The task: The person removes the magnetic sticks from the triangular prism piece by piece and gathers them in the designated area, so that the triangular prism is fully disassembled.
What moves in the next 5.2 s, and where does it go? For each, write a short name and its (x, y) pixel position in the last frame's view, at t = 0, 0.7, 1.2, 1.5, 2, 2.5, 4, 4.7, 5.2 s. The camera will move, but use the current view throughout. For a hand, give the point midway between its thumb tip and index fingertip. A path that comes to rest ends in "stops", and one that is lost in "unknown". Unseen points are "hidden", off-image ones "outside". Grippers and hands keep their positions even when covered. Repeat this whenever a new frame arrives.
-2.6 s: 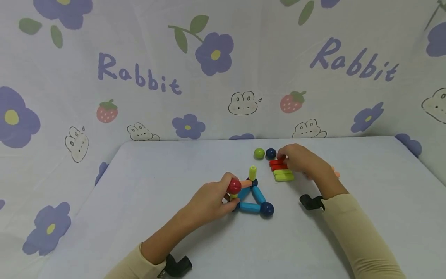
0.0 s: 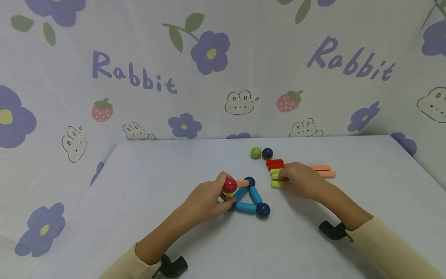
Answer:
red magnetic ball: (229, 185) (229, 185) (232, 187) (232, 182) (244, 158) (248, 150) (244, 153) stops
right hand: (279, 182) (278, 179) (233, 187) (231, 182) (243, 156) (247, 148) (244, 150) (245, 184) (244, 184)

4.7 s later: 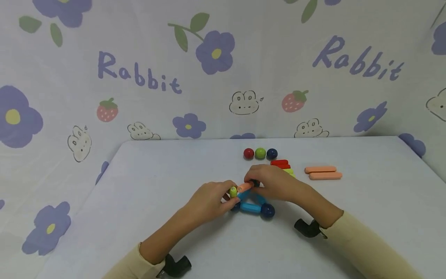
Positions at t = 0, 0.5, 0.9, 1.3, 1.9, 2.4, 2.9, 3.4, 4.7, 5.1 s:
long orange magnetic stick: (245, 187) (245, 179) (274, 184) (304, 184) (327, 184) (330, 182) stops
short lime-green magnetic stick: (233, 193) (234, 193) (234, 193) (234, 193) (233, 193) (233, 193) (234, 195) (234, 195) (263, 196) (287, 195)
left hand: (240, 192) (240, 192) (241, 192) (241, 193) (241, 193) (241, 193) (238, 199) stops
right hand: (249, 184) (248, 184) (276, 182) (305, 181) (331, 180) (328, 177) (278, 190) (241, 193) (260, 193) (283, 192)

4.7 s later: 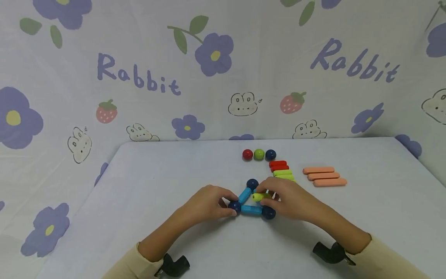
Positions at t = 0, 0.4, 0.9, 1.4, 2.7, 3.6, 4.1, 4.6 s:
short lime-green magnetic stick: (261, 197) (285, 195) (289, 189) hidden hidden hidden hidden hidden
dark blue magnetic ball: (268, 212) (268, 212) (268, 212) (268, 212) (276, 197) (242, 150) (236, 152) (236, 154)
right hand: (259, 194) (282, 192) (288, 186) (273, 198) (269, 192) (240, 149) (236, 152) (237, 154)

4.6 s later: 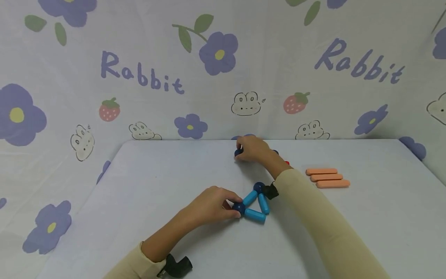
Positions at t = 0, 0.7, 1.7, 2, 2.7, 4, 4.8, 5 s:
short light blue magnetic stick: (264, 204) (264, 204) (269, 206) (281, 206) (293, 195) stops
dark blue magnetic ball: (259, 188) (259, 188) (259, 188) (259, 188) (259, 188) (258, 179) (228, 153) (225, 155)
right hand: (239, 153) (254, 165) (269, 200) (279, 201) (291, 190) (254, 176) (230, 154) (227, 155)

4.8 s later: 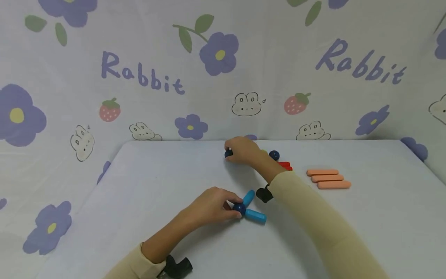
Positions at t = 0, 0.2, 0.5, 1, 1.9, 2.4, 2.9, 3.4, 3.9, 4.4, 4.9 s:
short light blue magnetic stick: (249, 198) (249, 198) (249, 198) (249, 198) (261, 215) (292, 215) (296, 206) stops
short light blue magnetic stick: (256, 216) (256, 216) (256, 216) (256, 216) (256, 216) (256, 216) (256, 216) (256, 216) (253, 227) (255, 229) (281, 220)
dark blue magnetic ball: (240, 209) (239, 209) (239, 209) (240, 209) (241, 211) (241, 211) (241, 211) (241, 211) (241, 211) (241, 212) (230, 201)
left hand: (243, 203) (244, 204) (244, 204) (244, 204) (245, 205) (246, 205) (245, 205) (245, 205) (245, 205) (245, 205) (235, 196)
right hand: (230, 154) (228, 156) (227, 156) (234, 169) (261, 211) (289, 212) (294, 203) (291, 202) (255, 222) (258, 222) (282, 218)

